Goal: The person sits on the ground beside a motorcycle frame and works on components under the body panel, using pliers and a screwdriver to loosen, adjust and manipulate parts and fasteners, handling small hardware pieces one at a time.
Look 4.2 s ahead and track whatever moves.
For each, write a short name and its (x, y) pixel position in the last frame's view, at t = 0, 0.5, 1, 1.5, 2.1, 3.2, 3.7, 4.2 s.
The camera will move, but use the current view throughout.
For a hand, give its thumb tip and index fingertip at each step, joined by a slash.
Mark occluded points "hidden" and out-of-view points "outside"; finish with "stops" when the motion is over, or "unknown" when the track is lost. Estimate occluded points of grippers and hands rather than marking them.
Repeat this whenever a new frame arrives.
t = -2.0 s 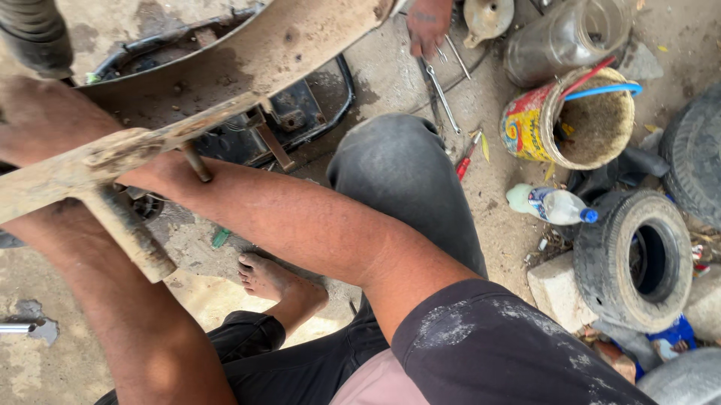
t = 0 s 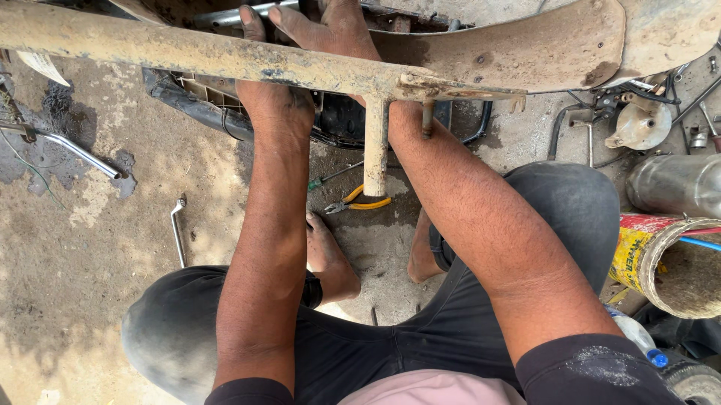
silver tubular socket wrench: (242, 15) (244, 17) (251, 18) (248, 21) (244, 25) hidden (334, 81) (299, 64)
left hand: (244, 23)/(268, 21) (247, 24)/(270, 22) (249, 29)/(262, 20) (248, 31)/(266, 31) (251, 32)/(264, 12) (348, 65)/(347, 60) (348, 69)/(351, 64) (321, 82)/(324, 74)

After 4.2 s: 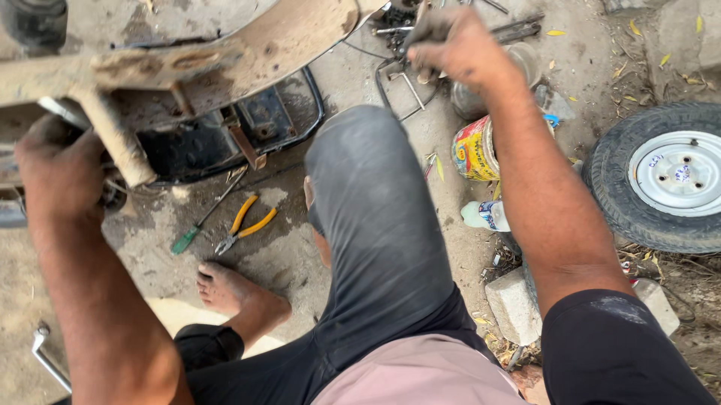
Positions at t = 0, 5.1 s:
right hand: (415, 54)/(414, 52) (143, 77)/(150, 60)

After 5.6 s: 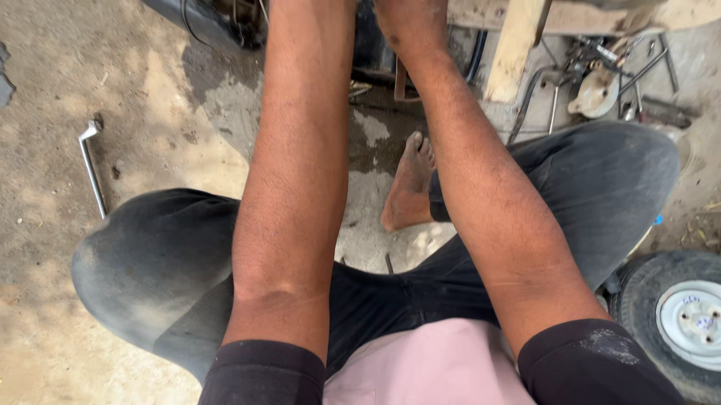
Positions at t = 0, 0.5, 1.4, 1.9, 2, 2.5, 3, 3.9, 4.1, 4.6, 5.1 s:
green-handled screwdriver: hidden hidden hidden (382, 129) (407, 89) (417, 39) (416, 34) (362, 32) (367, 38) (371, 48) (368, 50)

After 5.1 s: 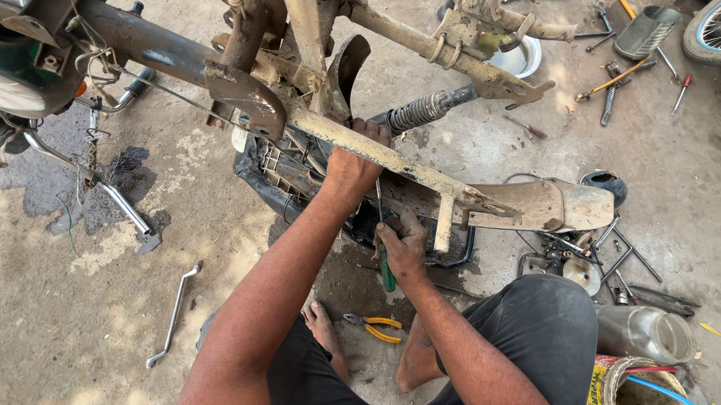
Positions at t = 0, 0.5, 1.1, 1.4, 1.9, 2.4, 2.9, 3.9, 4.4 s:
green-handled screwdriver: (383, 236) (383, 234) (357, 232) (359, 227) (356, 226) (359, 230) (360, 229) (360, 228) (354, 232)
left hand: (374, 150)/(375, 131) (375, 147)/(376, 129) (381, 148)/(378, 133) (381, 149)/(377, 132) (379, 152)/(380, 133) (379, 147)/(380, 131) (394, 147)/(381, 140) stops
right hand: (379, 224)/(385, 203) (378, 221)/(384, 201) (359, 214)/(357, 201) (358, 211)/(358, 202) (355, 209)/(353, 201) (360, 193)/(356, 187) (344, 185)/(361, 171) (352, 175)/(362, 178) (359, 178)/(362, 185)

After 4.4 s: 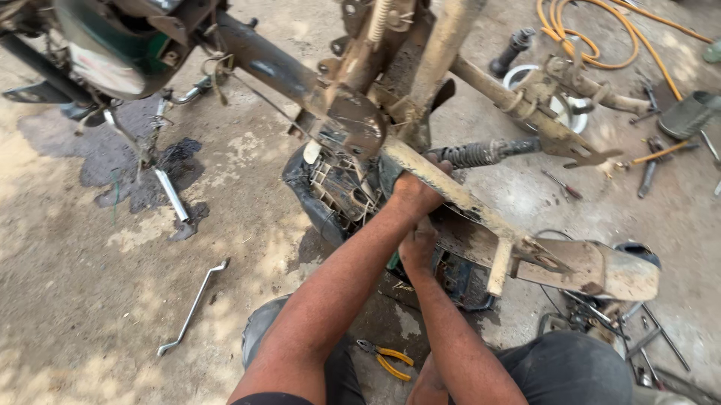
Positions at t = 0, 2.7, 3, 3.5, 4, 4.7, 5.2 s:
yellow-handled pliers: (385, 358) (374, 353) (396, 317) (470, 251) (467, 203) (461, 203) (449, 209)
green-handled screwdriver: (394, 259) (375, 372) stops
right hand: (406, 207)/(405, 214) (393, 356)/(394, 339) (409, 332)/(414, 326) (467, 275)/(478, 265) (479, 236)/(465, 217) (477, 234)/(469, 216) (460, 239)/(464, 236)

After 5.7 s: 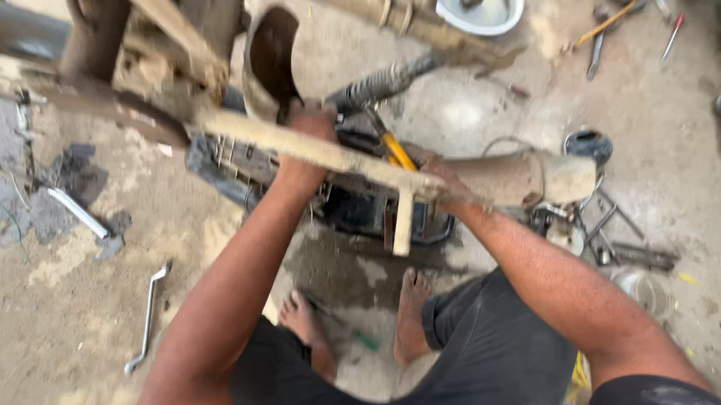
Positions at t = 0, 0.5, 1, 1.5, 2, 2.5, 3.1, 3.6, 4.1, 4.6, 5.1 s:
yellow-handled pliers: (390, 139) (343, 172) (339, 166) (334, 166) (333, 171) (333, 172) (336, 176) (342, 173) stops
left hand: (327, 130)/(327, 116) (330, 127)/(326, 119) (327, 132)/(325, 121) (327, 128)/(324, 122) (329, 128)/(327, 124) (325, 128)/(323, 122) (343, 116)/(339, 114) (346, 118)/(341, 116) (339, 121)/(334, 119) stops
right hand: (400, 181)/(385, 156) (334, 208)/(335, 168) (325, 204)/(330, 192) (315, 199)/(320, 194) (313, 197)/(316, 191) (315, 195)/(316, 190) (318, 185)/(319, 172) (322, 180)/(328, 158) (317, 184)/(323, 170) (318, 184)/(323, 178) (319, 183)/(327, 176)

